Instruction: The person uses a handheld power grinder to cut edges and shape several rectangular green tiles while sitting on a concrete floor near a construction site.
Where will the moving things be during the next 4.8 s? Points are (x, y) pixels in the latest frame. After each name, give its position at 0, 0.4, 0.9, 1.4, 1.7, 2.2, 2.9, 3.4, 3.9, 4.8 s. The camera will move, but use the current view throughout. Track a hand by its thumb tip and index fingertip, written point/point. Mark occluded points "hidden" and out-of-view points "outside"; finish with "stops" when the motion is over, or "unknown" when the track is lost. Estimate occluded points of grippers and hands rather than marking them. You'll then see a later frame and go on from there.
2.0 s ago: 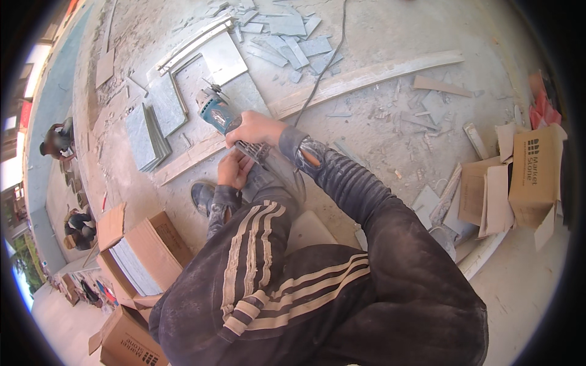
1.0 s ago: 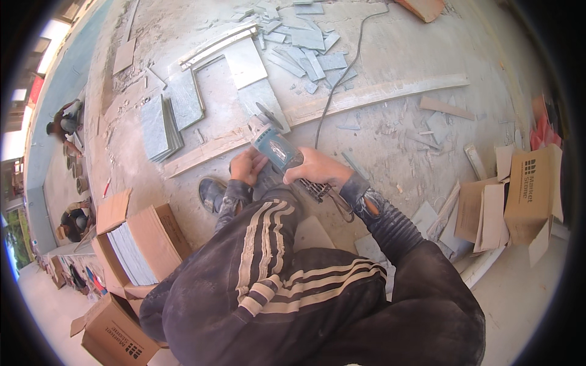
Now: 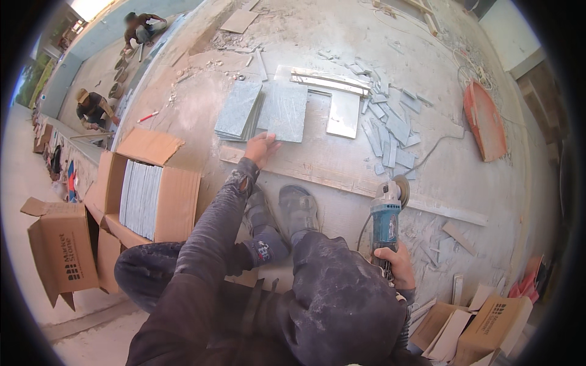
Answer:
teal angle grinder: (385, 225) (385, 222) (382, 223) (377, 218) (378, 214) (381, 213) (391, 216) (394, 213) (384, 211) (321, 184)
rectangular green stone tile: (237, 108) (237, 108) (237, 108) (240, 104) (249, 100) (282, 103) (333, 169) (342, 170) stops
left hand: (273, 136)/(274, 134) (262, 132)/(262, 132) (266, 131)/(259, 128) (246, 124)/(224, 106) (226, 112)/(253, 110) (247, 117)/(292, 112) (308, 171)/(335, 175) (324, 186)/(327, 187) (320, 182)/(322, 183) (308, 188)/(313, 187)
right hand: (379, 251)/(380, 243) (378, 247)/(379, 238) (376, 246)/(376, 239) (372, 244)/(372, 236) (372, 241)/(372, 232) (374, 240)/(374, 229) (381, 241)/(382, 232) (386, 237)/(386, 228) (376, 234)/(377, 225) (307, 206)/(308, 200)

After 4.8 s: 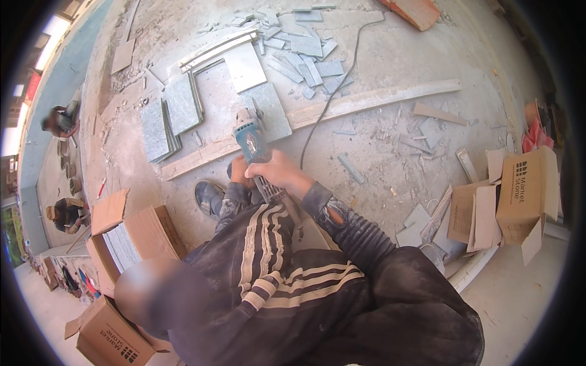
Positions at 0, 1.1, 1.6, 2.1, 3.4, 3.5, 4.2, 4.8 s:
teal angle grinder: (252, 144) (240, 124) (258, 146) (248, 123) (261, 119) (263, 123) (262, 112) (246, 115)
right hand: (250, 172)/(251, 166) (236, 145)/(245, 151) (259, 173)/(261, 169) (247, 147)/(252, 151) (263, 144)/(268, 146) (265, 148)/(269, 149) (263, 136)/(267, 139) (251, 139)/(260, 139)

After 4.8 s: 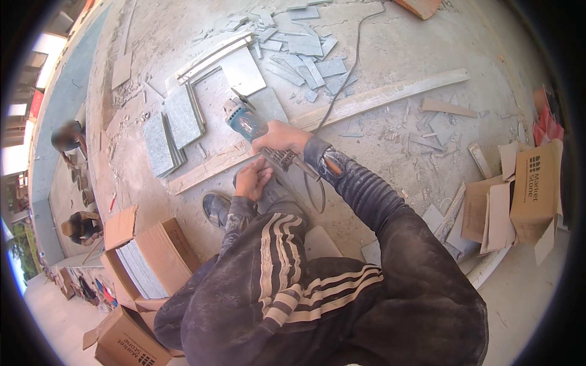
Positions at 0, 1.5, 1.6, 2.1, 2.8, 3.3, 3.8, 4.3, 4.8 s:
teal angle grinder: (249, 124) (337, 159) (332, 157) (314, 150) (309, 150) (304, 147) (311, 148) (314, 148) (316, 148)
rectangular green stone tile: (268, 110) (213, 120) (194, 119) (185, 114) (180, 119) stops
rectangular green stone tile: (157, 145) (157, 145) (157, 145) (157, 145) (161, 139) (144, 145) (133, 130) (141, 123) (176, 141)
left hand: (259, 160)/(263, 159) (216, 152)/(219, 149) (200, 146)/(203, 143) (187, 139)/(190, 136) (179, 151)/(153, 153) (136, 156)/(156, 144) (119, 170)/(149, 117) (124, 174)/(154, 114) (176, 153)/(188, 130)
right hand: (256, 149)/(266, 147) (347, 191)/(344, 175) (342, 190)/(340, 174) (326, 182)/(323, 167) (320, 181)/(320, 168) (318, 180)/(317, 167) (322, 179)/(321, 167) (325, 179)/(325, 166) (328, 179)/(326, 167)

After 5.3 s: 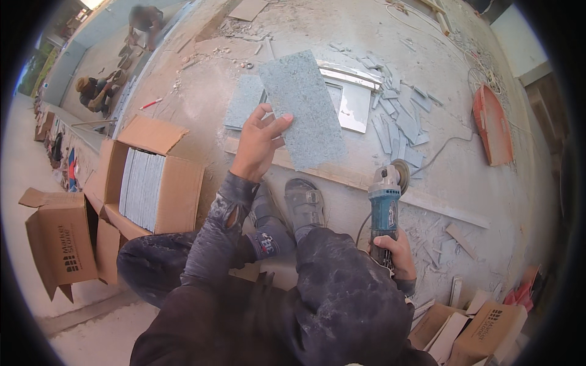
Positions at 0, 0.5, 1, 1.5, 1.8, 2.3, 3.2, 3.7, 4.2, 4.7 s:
teal angle grinder: (385, 212) (385, 210) (388, 212) (389, 213) (398, 213) (400, 212) (396, 207) (395, 209) (355, 188) (327, 180)
rectangular green stone tile: (303, 109) (305, 107) (287, 139) (313, 198) (339, 170) (345, 159) (345, 159) (349, 161) (348, 149) (349, 161)
left hand: (287, 115)/(281, 107) (285, 112)/(289, 105) (273, 133)/(309, 127) (312, 189)/(317, 188) (336, 164)/(336, 165) (342, 152)/(336, 150) (324, 190)/(315, 184) (328, 190)/(327, 192) (324, 185)/(324, 188) (308, 179)/(317, 183)
right hand: (378, 239)/(378, 229) (379, 238)/(379, 228) (381, 238)/(381, 228) (382, 239)/(382, 230) (389, 240)/(388, 232) (393, 239)/(391, 230) (388, 235)/(386, 227) (387, 235)/(386, 226) (344, 212)/(344, 203) (314, 202)/(315, 202)

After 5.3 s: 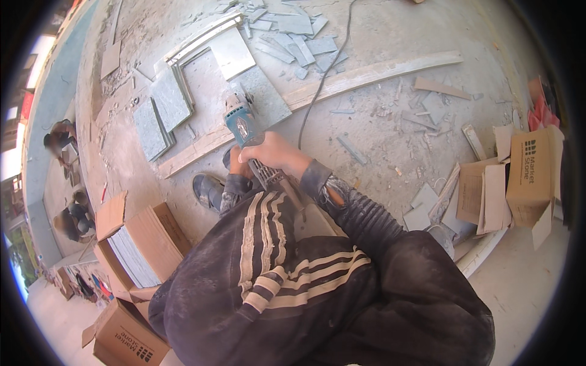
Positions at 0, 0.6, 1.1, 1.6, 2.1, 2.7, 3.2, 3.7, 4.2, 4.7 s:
teal angle grinder: (244, 127) (243, 112) (260, 130) (248, 104) (266, 128) (262, 109) (269, 113) (239, 106) (241, 104) (278, 131)
left hand: (246, 141)/(256, 138) (255, 138)/(259, 134) stops
right hand: (244, 156)/(253, 157) (247, 137)/(256, 139) (262, 160)/(264, 156) (252, 131)/(260, 134) (269, 157)/(269, 154) (266, 137)/(270, 138) (268, 140)/(269, 141) (251, 132)/(262, 127) (254, 130)/(261, 123) (289, 160)/(289, 145)

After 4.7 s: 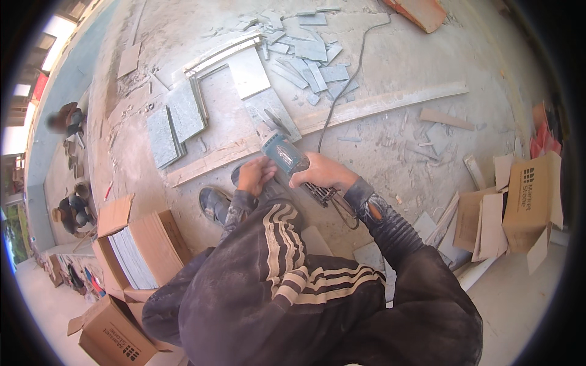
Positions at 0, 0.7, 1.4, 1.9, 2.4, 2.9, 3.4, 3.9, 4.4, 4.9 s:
teal angle grinder: (285, 155) (339, 174) (316, 156) (316, 146) (315, 146) (317, 151) (317, 153) (320, 149) stops
rectangular green stone tile: (274, 115) (249, 124) (182, 110) (178, 113) (178, 113) (178, 113) hidden hidden hidden hidden
rectangular green stone tile: (162, 137) (162, 137) (162, 137) (162, 137) (164, 136) (146, 143) (128, 140) (131, 137) (120, 139) (156, 142)
left hand: (264, 158)/(268, 158) (251, 147)/(256, 148) (186, 129)/(188, 130) (182, 136)/(177, 137) (185, 147)/(159, 148) (142, 153)/(157, 144) (112, 177)/(139, 123) (111, 175)/(143, 118) (112, 192)/(147, 121) (182, 137)/(152, 150)
right hand: (293, 184)/(294, 169) (347, 208)/(345, 190) (328, 189)/(327, 176) (326, 174)/(329, 168) (325, 179)/(329, 169) (325, 183)/(328, 172) (329, 186)/(330, 175) (330, 181)/(331, 171) (327, 182)/(328, 170) (332, 179)/(331, 171)

